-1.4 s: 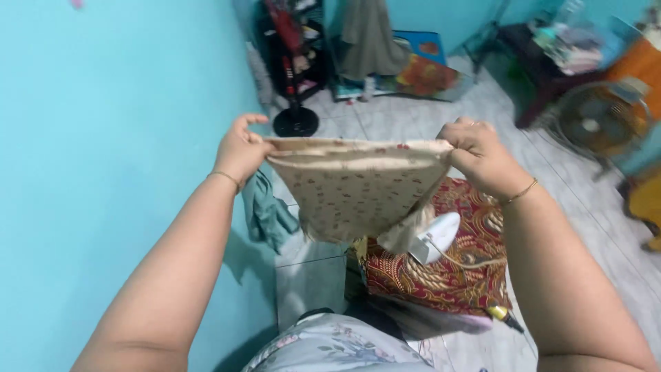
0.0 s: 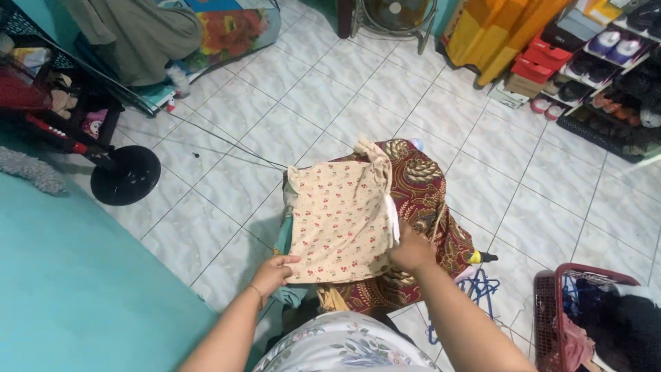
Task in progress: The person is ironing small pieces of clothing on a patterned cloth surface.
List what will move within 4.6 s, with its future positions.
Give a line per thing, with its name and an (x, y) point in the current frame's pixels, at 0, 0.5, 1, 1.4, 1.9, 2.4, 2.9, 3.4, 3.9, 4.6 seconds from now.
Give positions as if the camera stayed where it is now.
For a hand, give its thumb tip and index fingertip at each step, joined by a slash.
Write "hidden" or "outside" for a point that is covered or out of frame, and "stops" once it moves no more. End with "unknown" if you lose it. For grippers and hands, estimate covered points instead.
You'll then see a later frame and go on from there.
cream cherry-print shirt: (339, 219) (319, 213) (321, 210) (337, 209) stops
small teal garment: (287, 271) (272, 277) (268, 263) (277, 253) (230, 234) (183, 274) (207, 235) (189, 206) (178, 171) (100, 154)
white clothes iron: (393, 222) (394, 217) (407, 209) stops
yellow spray bottle: (478, 256) (478, 256) (478, 256) (478, 256) (478, 254) (415, 217) (356, 251) (339, 197) (278, 200) (235, 203)
left hand: (291, 272)/(299, 261) (282, 273)/(288, 268) (281, 264)/(284, 270) (280, 255)/(286, 254) (187, 235)/(190, 229) (158, 223)/(147, 222) (176, 208)/(174, 212) (168, 173)/(179, 159) (145, 149)/(160, 116) (60, 105)/(55, 127)
right hand: (387, 249)/(404, 221) (400, 238)/(410, 211) (343, 251)/(354, 253) (460, 250)/(462, 263) (502, 250)/(492, 252) (419, 187)/(409, 170) (355, 222)/(346, 215) (339, 172)/(343, 161) (272, 182)/(277, 149) (225, 184)/(227, 155)

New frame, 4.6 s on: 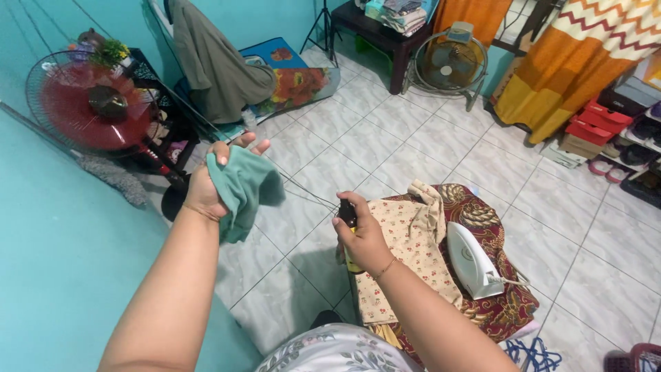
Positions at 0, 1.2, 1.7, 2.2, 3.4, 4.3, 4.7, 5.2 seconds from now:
small teal garment: (246, 188) (370, 250) (362, 274) (366, 272) (306, 248) (380, 183) (323, 135) (411, 177)
white clothes iron: (474, 261) (474, 261) (474, 261) (474, 261) (465, 245) (467, 238) (467, 219) (475, 260)
yellow spray bottle: (351, 240) (550, 318) (531, 317) (531, 304) (519, 299) (519, 299) hidden hidden
left hand: (227, 149)/(222, 165) (348, 224)/(357, 213) (343, 245)/(344, 232) (342, 248)/(342, 235) (281, 225)/(284, 219) (350, 152)/(349, 150) (367, 127)/(370, 129) (419, 206)/(416, 200)
right hand: (333, 222)/(337, 197) (543, 312)/(568, 318) (540, 301)/(554, 309) (515, 285)/(527, 279) (477, 253)/(493, 242) (412, 216)/(429, 203) (478, 230)/(481, 227) (483, 304)/(480, 318)

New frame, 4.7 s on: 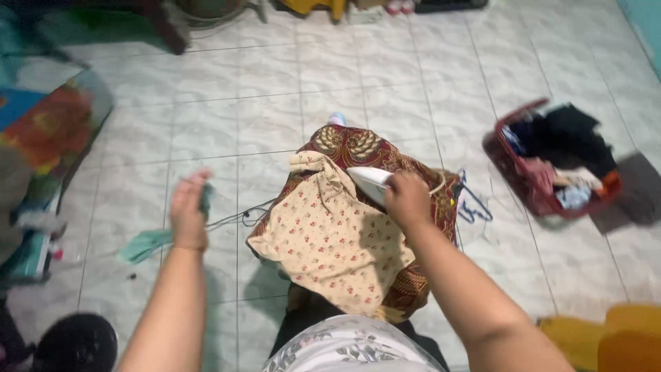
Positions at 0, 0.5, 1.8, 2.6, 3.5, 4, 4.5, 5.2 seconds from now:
cream cherry-print shirt: (330, 240) (346, 244) (337, 229) (320, 229) (325, 235) (337, 220) (335, 227) (331, 227)
small teal garment: (153, 241) (288, 170) hidden (223, 218) hidden hidden hidden hidden
white clothes iron: (374, 184) (397, 194) (380, 231) (314, 181) (320, 221) (290, 241) (300, 260) (325, 257)
left hand: (198, 180)/(203, 178) (319, 192)/(312, 187) (316, 156)/(311, 156) (269, 227)/(261, 228) (264, 227)/(262, 230) (262, 227)/(260, 233) (261, 224)/(260, 227) (267, 219)/(263, 221)
right hand: (390, 188)/(391, 183) (431, 230)/(435, 239) (370, 220)/(389, 215) (305, 172)/(324, 179) (307, 211)/(328, 204) (279, 237)/(301, 233) (294, 260)/(316, 253) (318, 258)/(338, 258)

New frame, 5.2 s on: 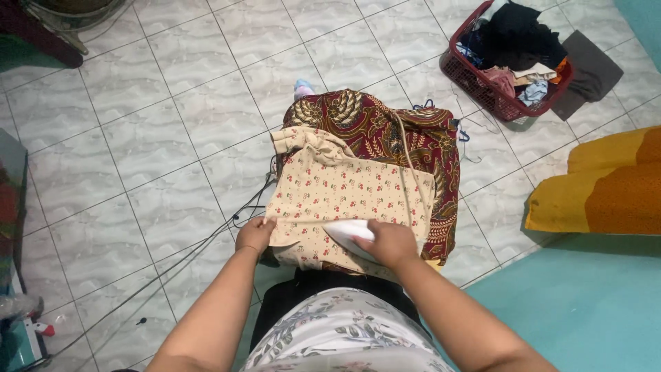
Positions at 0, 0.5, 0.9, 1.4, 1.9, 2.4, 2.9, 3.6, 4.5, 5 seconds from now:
cream cherry-print shirt: (346, 205) (344, 204) (344, 206) (349, 204) (352, 205) (350, 186) (350, 188) (354, 190) (340, 181) (349, 180)
small teal garment: hidden hidden (257, 254) (278, 291) (256, 271) (258, 225) (257, 214) (256, 201) (269, 191) (274, 227)
white clothes iron: (357, 238) (402, 200) (393, 140) (404, 148) (404, 148) (404, 148) (404, 148) (391, 157) (357, 207) (328, 201)
left hand: (276, 221)/(271, 224) (274, 219)/(268, 224) (289, 253)/(264, 240) (284, 276)/(279, 276) (275, 266)/(267, 264) (282, 169)/(263, 142) (272, 200)/(264, 205) (314, 203)/(293, 196) (273, 167)/(265, 168) (282, 205)/(277, 208)
right hand: (354, 243)/(371, 234) (390, 206)/(406, 197) (386, 139)/(406, 132) (413, 287)/(396, 263) (409, 273)/(400, 264) (424, 190)/(419, 194) (419, 219)/(432, 209) (380, 155)/(397, 147) (349, 204)/(367, 201) (319, 202)/(333, 193)

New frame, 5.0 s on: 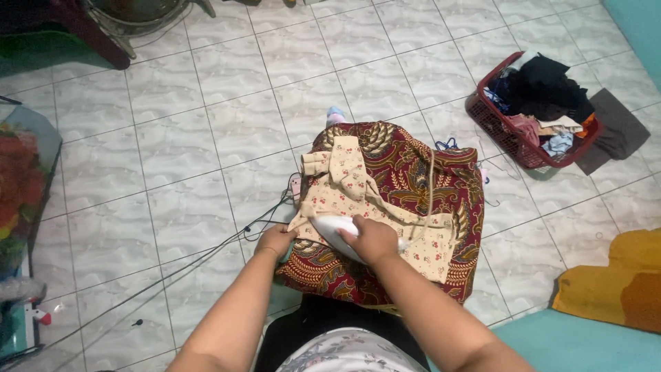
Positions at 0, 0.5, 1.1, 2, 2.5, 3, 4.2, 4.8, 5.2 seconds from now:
cream cherry-print shirt: (367, 215) (362, 219) (373, 225) (368, 220) (367, 225) (365, 227) (365, 220) (364, 226) (369, 232)
small teal garment: (286, 252) (284, 250) (286, 246) (294, 246) (298, 251) (292, 252) (293, 249) (303, 195) (294, 188)
white clothes iron: (346, 236) (416, 254) (420, 173) (427, 176) (427, 176) (404, 173) (419, 191) (423, 171) (423, 171)
left hand: (298, 231)/(291, 233) (293, 230)/(288, 234) (293, 221)/(286, 230) (297, 211)/(303, 222) (310, 224)/(292, 222) (301, 229)/(291, 232) (297, 223)/(288, 221) (313, 165)/(305, 167) (303, 219)/(304, 214)
right hand: (337, 236)/(352, 228) (403, 248)/(420, 242) (411, 166)/(425, 156) (427, 242)/(427, 229) (434, 228)/(446, 220) (403, 165)/(420, 163) (423, 183)/(438, 183) (427, 218)/(429, 206) (439, 243)/(440, 235)

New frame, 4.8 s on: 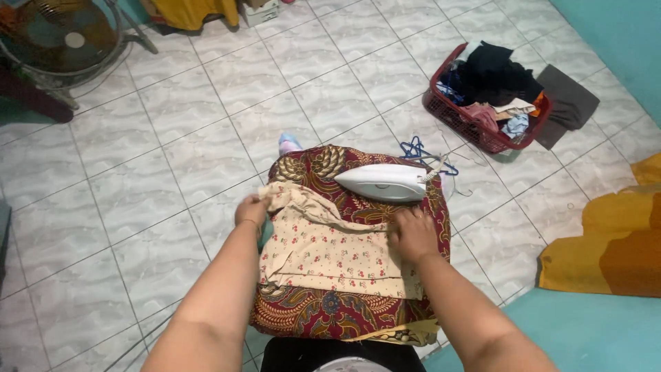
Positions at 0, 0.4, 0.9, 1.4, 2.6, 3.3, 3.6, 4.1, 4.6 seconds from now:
cream cherry-print shirt: (333, 253) (332, 264) (334, 271) (334, 268) (326, 268) (341, 264) (345, 261) (348, 266) (344, 267)
small teal garment: (265, 231) (242, 236) (255, 256) (265, 271) (241, 300) (274, 296) (288, 287) (269, 264) (249, 241)
white clothes iron: (384, 182) (384, 182) (384, 182) (384, 182) (377, 243) (390, 219) stops
left hand: (270, 198)/(263, 201) (257, 267)/(259, 261) (289, 236)/(275, 242) (274, 247)/(268, 229) (280, 297)/(272, 297) (293, 264)/(301, 253) (308, 253)/(320, 251) (296, 234)/(275, 223) (307, 252)/(303, 236)
right hand: (394, 234)/(395, 220) (409, 259)/(409, 250) (403, 265)/(403, 259) (413, 249)/(419, 247) (368, 241)/(383, 229) (301, 296)/(306, 274) (320, 285)/(328, 273) (346, 268)/(338, 261) (376, 270)/(381, 256)

